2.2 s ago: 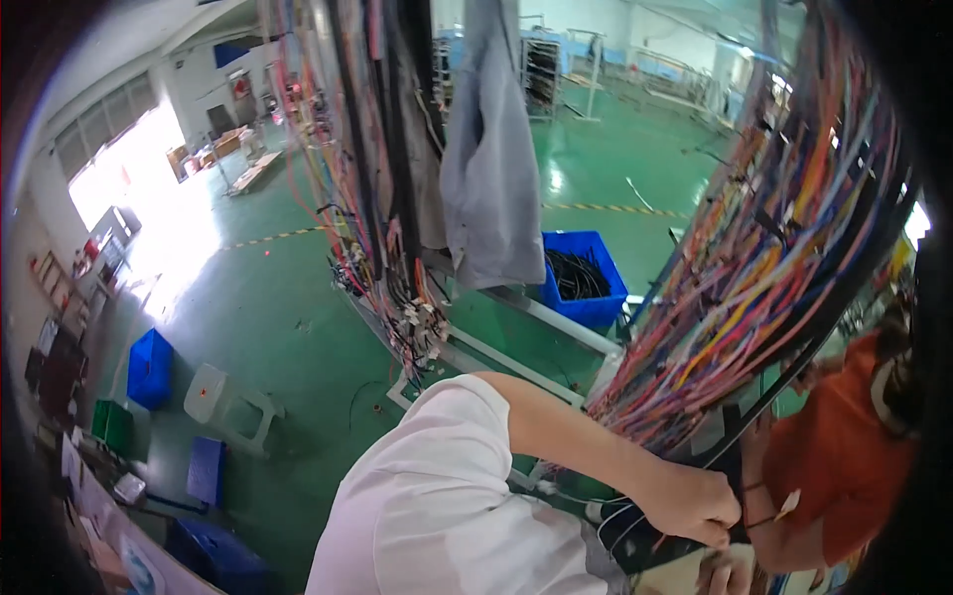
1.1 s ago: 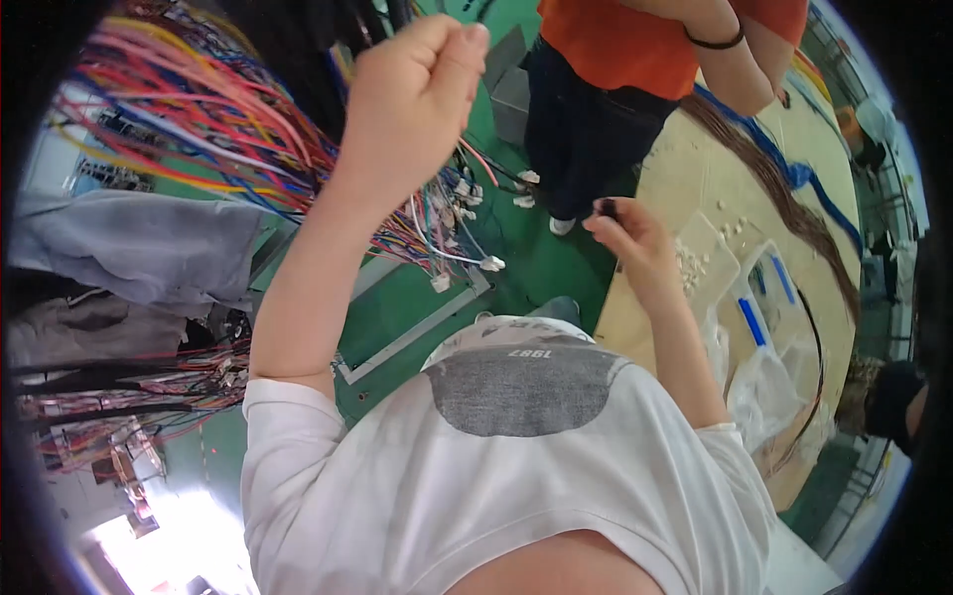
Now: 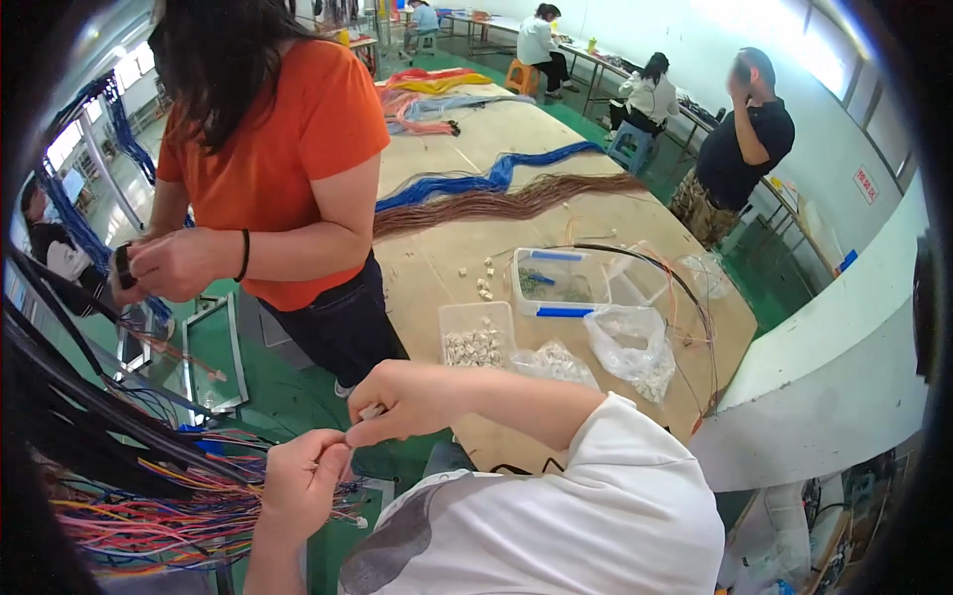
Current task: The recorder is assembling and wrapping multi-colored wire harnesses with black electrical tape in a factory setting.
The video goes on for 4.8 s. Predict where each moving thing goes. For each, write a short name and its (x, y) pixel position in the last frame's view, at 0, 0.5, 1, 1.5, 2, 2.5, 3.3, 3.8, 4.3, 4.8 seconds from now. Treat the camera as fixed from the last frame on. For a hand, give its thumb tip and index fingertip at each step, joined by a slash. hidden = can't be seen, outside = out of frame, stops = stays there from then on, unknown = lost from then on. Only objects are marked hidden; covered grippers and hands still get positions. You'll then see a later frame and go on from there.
black electrical tape roll: hidden (356, 418) (330, 402) (341, 394) (294, 386) (284, 395) (272, 406) (266, 449) (277, 418) (273, 420)
black-sleeved wire harness with white connectors: (340, 454) (335, 452) (323, 437) (313, 427) (271, 416) (289, 407) (248, 420) (255, 425) (264, 421) (266, 437)
left hand: (343, 449)/(345, 444) (336, 433)/(352, 433) (329, 429)/(339, 437) (318, 433)/(314, 435) (275, 421)/(281, 424) (290, 414)/(292, 418) (249, 441)/(228, 401) (262, 431)/(252, 405) (272, 438)/(257, 406) (273, 443)/(258, 437)
right hand: (358, 445)/(374, 437) (324, 400)/(365, 420) (330, 414)/(339, 399) (333, 424)/(334, 407) (278, 369)/(299, 389) (307, 399)/(313, 399) (261, 366)/(258, 388) (274, 433)/(222, 384) (275, 409)/(241, 343) (276, 422)/(253, 403)

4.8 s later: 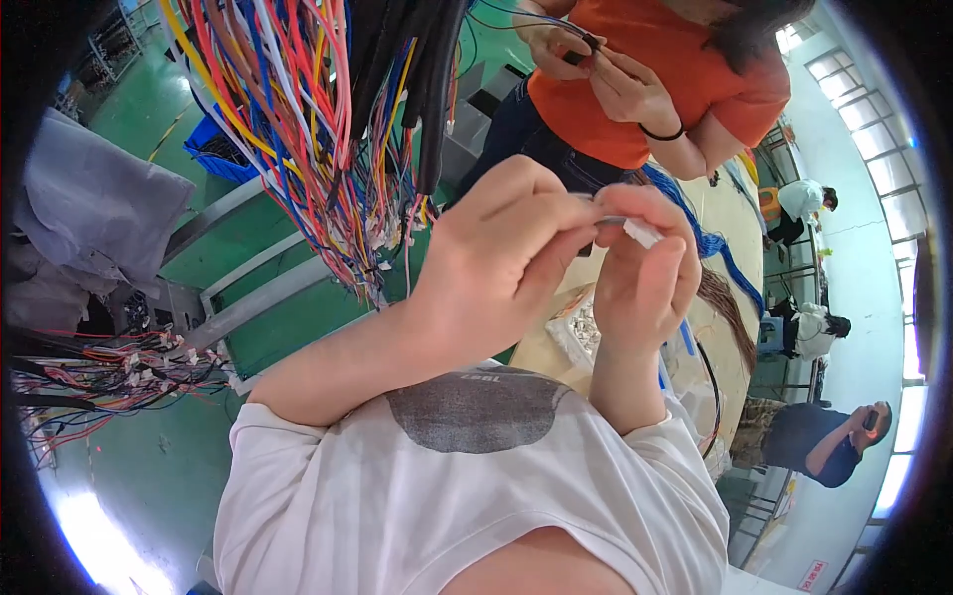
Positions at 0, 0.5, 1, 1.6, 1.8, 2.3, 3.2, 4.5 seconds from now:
black electrical tape roll: (567, 207) (542, 198) (496, 217) (484, 211) (480, 209) (469, 204) (489, 264) (511, 255)
black-sleeved wire harness with white connectors: (593, 222) (527, 234) (504, 216) (494, 225) (496, 222) (498, 226) (496, 228) (554, 234)
left hand: (573, 228)/(589, 212) (542, 243)/(532, 165) (493, 204)/(503, 189) (481, 248)/(475, 235) (480, 240)/(481, 218) (503, 239)/(492, 200) (489, 240)/(479, 233) (551, 243)/(546, 180)
right hand: (655, 240)/(627, 192) (590, 234)/(578, 228) (537, 216)/(518, 212) (522, 248)/(512, 244) (522, 242)/(523, 226) (526, 237)/(519, 223) (515, 238)/(499, 215) (610, 189)/(604, 219)

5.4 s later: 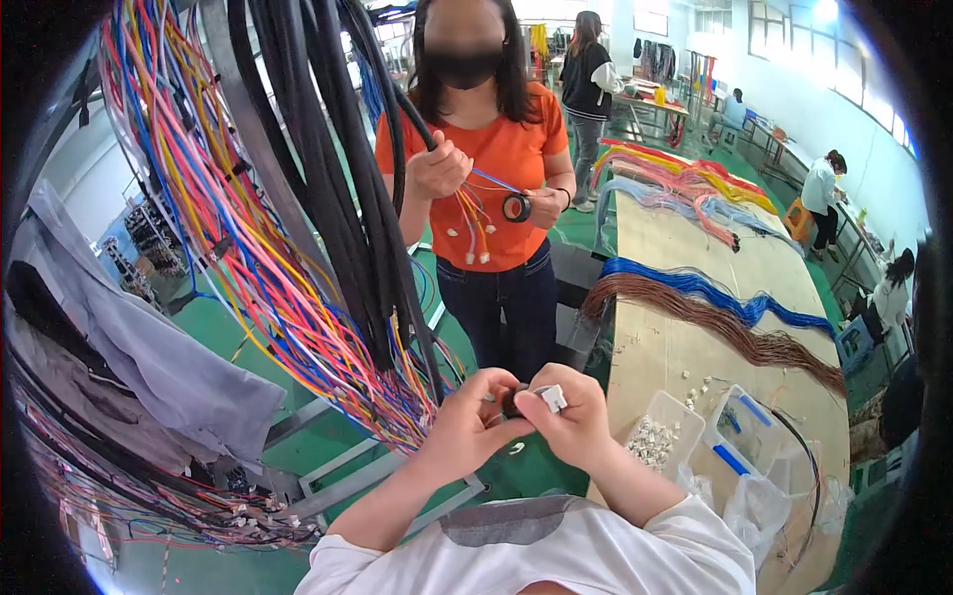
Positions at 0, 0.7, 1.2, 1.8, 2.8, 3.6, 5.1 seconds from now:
black electrical tape roll: (509, 403) (504, 433) (503, 424) (477, 386) (517, 426) (509, 405) (596, 380)
black-sleeved wire harness with white connectors: (514, 406) (518, 397) (519, 407) (519, 399) (540, 387) (517, 390) (527, 392)
left hand: (522, 424)/(516, 380) (479, 418)/(496, 385) (527, 419)/(515, 412) (474, 399)/(496, 366) (486, 422)/(521, 376) (512, 404)/(512, 402) (541, 395)/(532, 397)
right hand: (524, 398)/(532, 407) (546, 374)/(541, 386) (524, 409)/(535, 410) (546, 385)/(546, 392) (564, 364)/(564, 374) (517, 422)/(513, 389) (571, 373)/(568, 378)

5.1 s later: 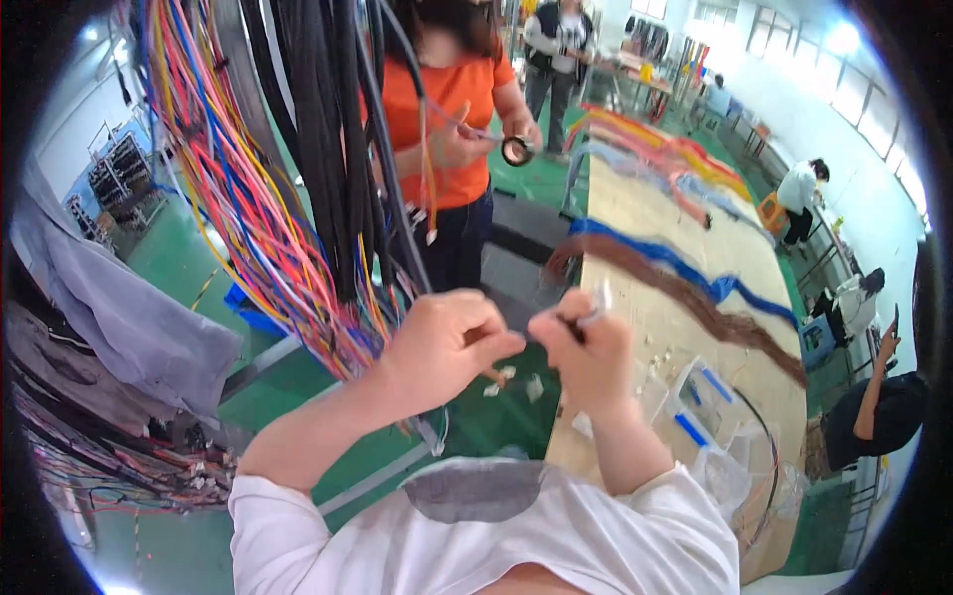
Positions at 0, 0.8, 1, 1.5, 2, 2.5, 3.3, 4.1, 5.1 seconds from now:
black electrical tape roll: (572, 327) (507, 397) (520, 406) (516, 374) (594, 398) (570, 349) (523, 322) (523, 331) (511, 350)
black-sleeved wire harness with white connectors: (499, 336) (507, 324) (497, 322) (498, 314) (529, 384) (524, 352) (508, 322) (509, 323) (504, 343)
left hand: (514, 339)/(504, 342) (564, 244)/(540, 252) (563, 231)/(537, 239) (560, 217)/(541, 225) (573, 395)/(565, 380) (531, 359)/(532, 349) (506, 329)/(517, 303) (499, 345)/(513, 310) (521, 361)/(525, 327)
right hand: (546, 318)/(543, 323) (515, 410)/(499, 389) (520, 430)/(504, 408) (492, 396)/(508, 363) (576, 407)/(578, 401) (547, 347)/(548, 349) (532, 337)/(564, 255) (532, 344)/(559, 260) (522, 345)/(538, 277)

